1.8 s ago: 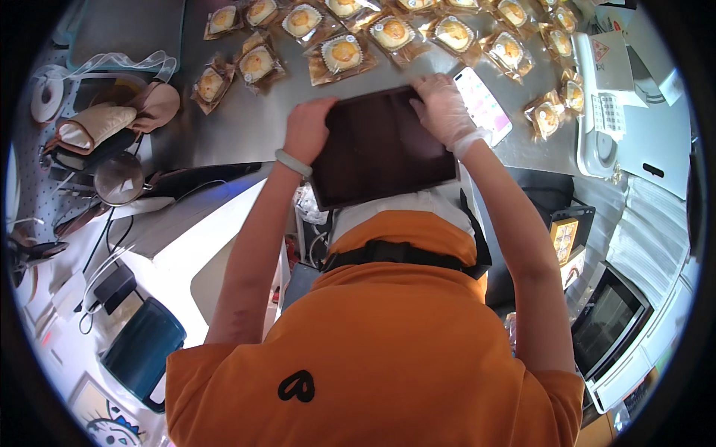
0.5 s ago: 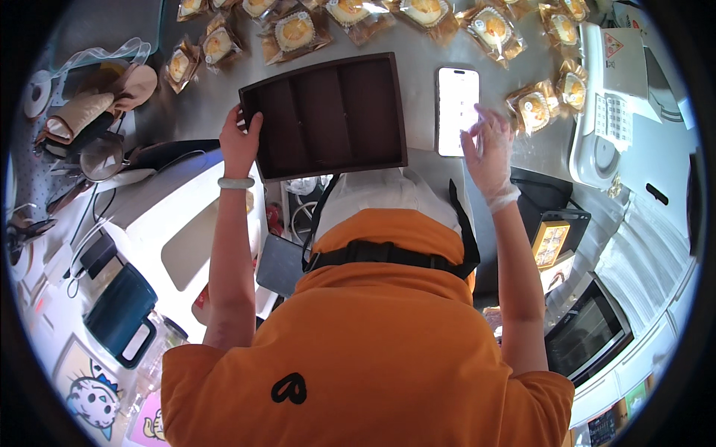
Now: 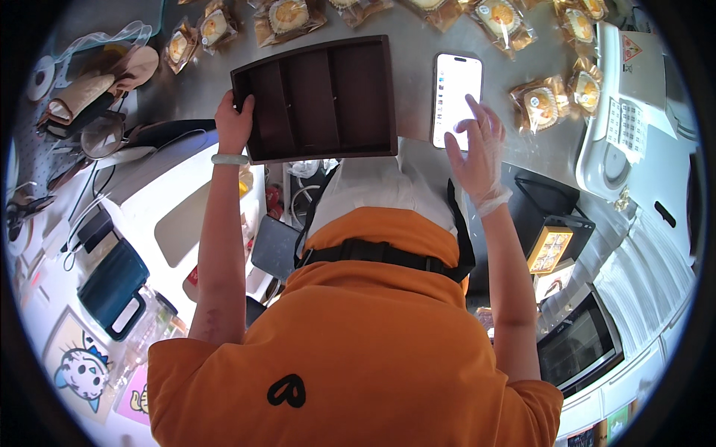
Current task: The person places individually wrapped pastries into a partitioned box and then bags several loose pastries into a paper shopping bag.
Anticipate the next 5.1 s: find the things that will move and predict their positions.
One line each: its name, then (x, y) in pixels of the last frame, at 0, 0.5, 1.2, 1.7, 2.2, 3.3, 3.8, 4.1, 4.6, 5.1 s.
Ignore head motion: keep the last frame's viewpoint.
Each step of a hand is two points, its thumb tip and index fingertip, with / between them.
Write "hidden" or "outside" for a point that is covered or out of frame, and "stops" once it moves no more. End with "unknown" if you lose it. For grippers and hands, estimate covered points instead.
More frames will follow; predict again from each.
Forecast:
dark brown partitioned box: (315, 99) (326, 96) (328, 94) (315, 84) stops
smartphone: (458, 102) (458, 102) (458, 102) (457, 103) (462, 95) (423, 36) (134, 187) (121, 211) (117, 209) (118, 222)
left hand: (252, 95)/(241, 89) (258, 87)/(249, 82) (261, 102)/(241, 89) (439, 158)/(443, 123) (478, 129)/(438, 72) (454, 94)/(372, 15) (157, 190)/(114, 217) (140, 208)/(107, 226) (136, 209)/(106, 211) (118, 242)/(105, 247)
right hand: (451, 135)/(460, 129) (463, 158)/(471, 154) (437, 179)/(443, 176) (452, 177)/(456, 172) (453, 178)/(453, 154) (431, 156)/(420, 132) (197, 230)/(185, 219) (169, 242)/(160, 238) (155, 245)/(147, 239) (151, 248)/(142, 240)

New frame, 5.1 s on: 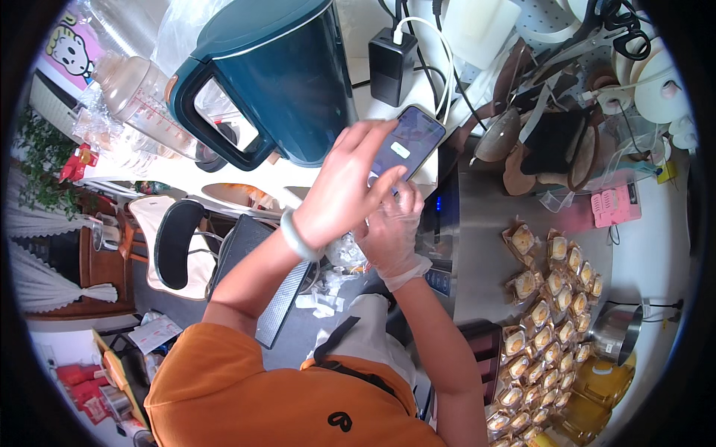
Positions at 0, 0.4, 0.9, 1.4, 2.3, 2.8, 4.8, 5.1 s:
left hand: (396, 170)/(392, 126) (367, 284)/(367, 265) (368, 335)/(380, 309) (357, 341)/(368, 317) (369, 333)/(382, 330) (454, 334)/(467, 314) outside outside
right hand: (355, 207)/(367, 191) (358, 201)/(368, 199) (357, 201)/(366, 200) (344, 202)/(352, 200) (332, 195)/(347, 190) (461, 379)/(464, 384) outside outside

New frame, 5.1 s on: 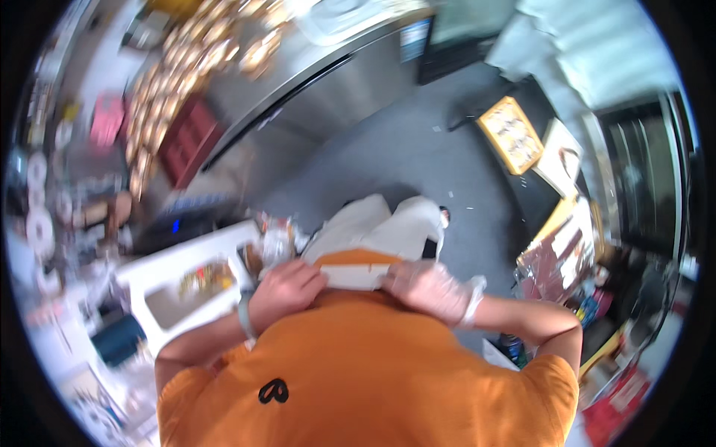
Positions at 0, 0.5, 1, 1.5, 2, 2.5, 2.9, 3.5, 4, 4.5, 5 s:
long brown cardboard divider strip: (354, 276) (261, 237) (216, 175) (174, 182) (171, 148) (189, 143) stops
left hand: (318, 293)/(320, 283) (254, 235)/(252, 233) (213, 209)/(207, 186) (167, 204)/(163, 201) (164, 162)/(162, 161) (182, 155)/(180, 157) (180, 156)/(179, 154) (186, 152)/(184, 153) (183, 157)/(182, 156) (185, 159)/(185, 158) (188, 160)/(188, 166)
right hand: (400, 294)/(390, 281) (271, 220)/(261, 215) (228, 149)/(225, 151) (187, 162)/(187, 157) (183, 132)/(183, 129) (202, 126)/(200, 126) (202, 126)/(201, 126) (207, 122)/(204, 125) (202, 126)/(201, 125) stops

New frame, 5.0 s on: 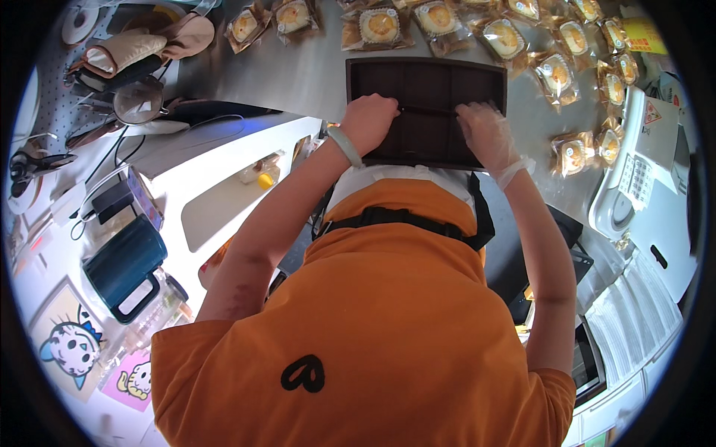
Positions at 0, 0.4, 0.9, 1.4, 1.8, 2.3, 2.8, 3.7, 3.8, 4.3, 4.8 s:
long brown cardboard divider strip: (427, 111) (428, 112) (428, 109) (428, 110) (425, 108) (420, 105) (419, 106) (418, 111) (418, 109) (417, 119) (416, 120)
left hand: (396, 113)/(386, 114) (396, 115)/(390, 114) (392, 115)/(392, 107) (400, 116)/(396, 115) (398, 116)/(396, 112) (400, 114)/(399, 111) (399, 116)/(398, 114) (384, 127)/(383, 122) (388, 126)/(389, 121) (398, 134)/(400, 129) (399, 133)/(397, 129)
right hand: (465, 117)/(461, 114) (466, 118)/(461, 112) (467, 121)/(459, 110) (467, 117)/(458, 108) (451, 106)/(445, 97) (427, 109)/(424, 110) (429, 116)/(426, 113) (427, 123)/(418, 110) (427, 122)/(417, 111) (422, 128)/(416, 121) (421, 130)/(415, 120)

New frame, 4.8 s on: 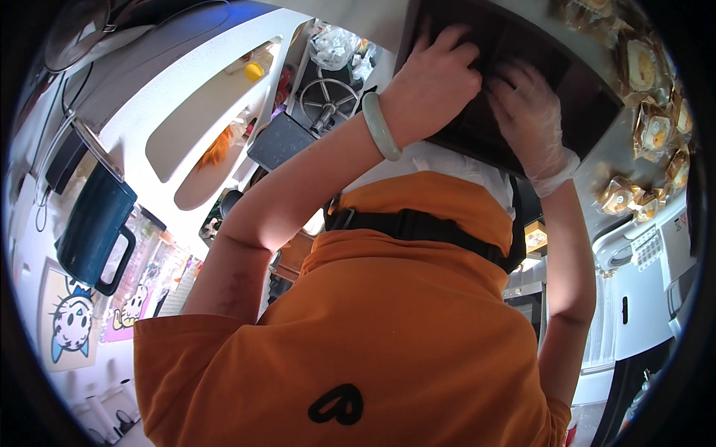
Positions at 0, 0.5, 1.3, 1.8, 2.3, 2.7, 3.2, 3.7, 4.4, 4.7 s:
dark brown partitioned box: (503, 87) (501, 82) (510, 91) (508, 95) (518, 94) (510, 89) (506, 88) (514, 93) (503, 87) (533, 131)
long brown cardboard divider strip: (492, 78) (487, 80) (517, 96) (513, 103) (503, 88) (509, 90) (505, 88) (512, 93) (505, 87) (532, 136)
left hand: (463, 84)/(462, 78) (426, 58)/(401, 1) (427, 35)/(420, 9) (423, 33)/(418, 6) (423, 32)/outside (526, 118)/(538, 111) (530, 109)/(531, 105) (533, 113)/(540, 102) (428, 55)/(412, 39) (486, 134)/(471, 67)
right hand: (493, 93)/(492, 80) (493, 87)/(496, 78) (451, 72)/(447, 68) (449, 67)/(447, 65) (496, 97)/(497, 73) (562, 145)/(567, 128) (573, 146)/(577, 133) (586, 151)/(605, 124) (551, 88)/(552, 75) (581, 132)/(593, 119)

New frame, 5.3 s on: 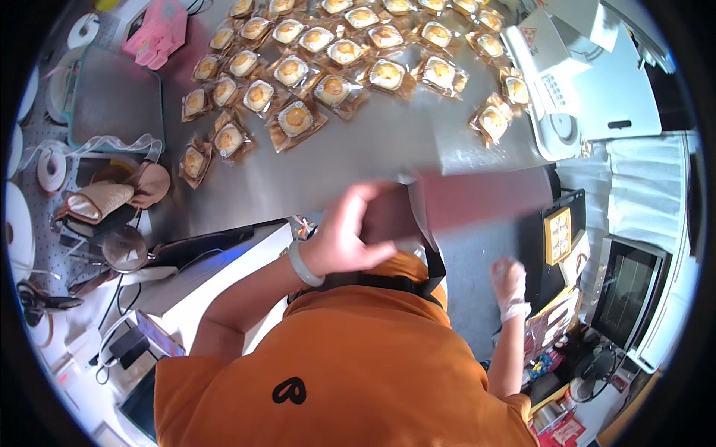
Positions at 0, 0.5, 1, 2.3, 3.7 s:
dark brown partitioned box: (436, 208) (384, 172) (388, 165) (400, 153) (400, 153)
long brown cardboard divider strip: (382, 172) (384, 170) (388, 165) (399, 153) (399, 153)
individually wrapped pastry: (492, 121) (490, 123) (482, 125) (446, 175) (443, 168)
left hand: (395, 229)/(385, 191) (333, 176)/(327, 168) (337, 174)/(316, 161) (425, 166)/(416, 162) (438, 189)/(422, 138)
right hand: (495, 265)/(495, 266) (485, 139)/(497, 98) (473, 146)/(495, 100) (445, 190)/(458, 157) (455, 192)/(455, 152)

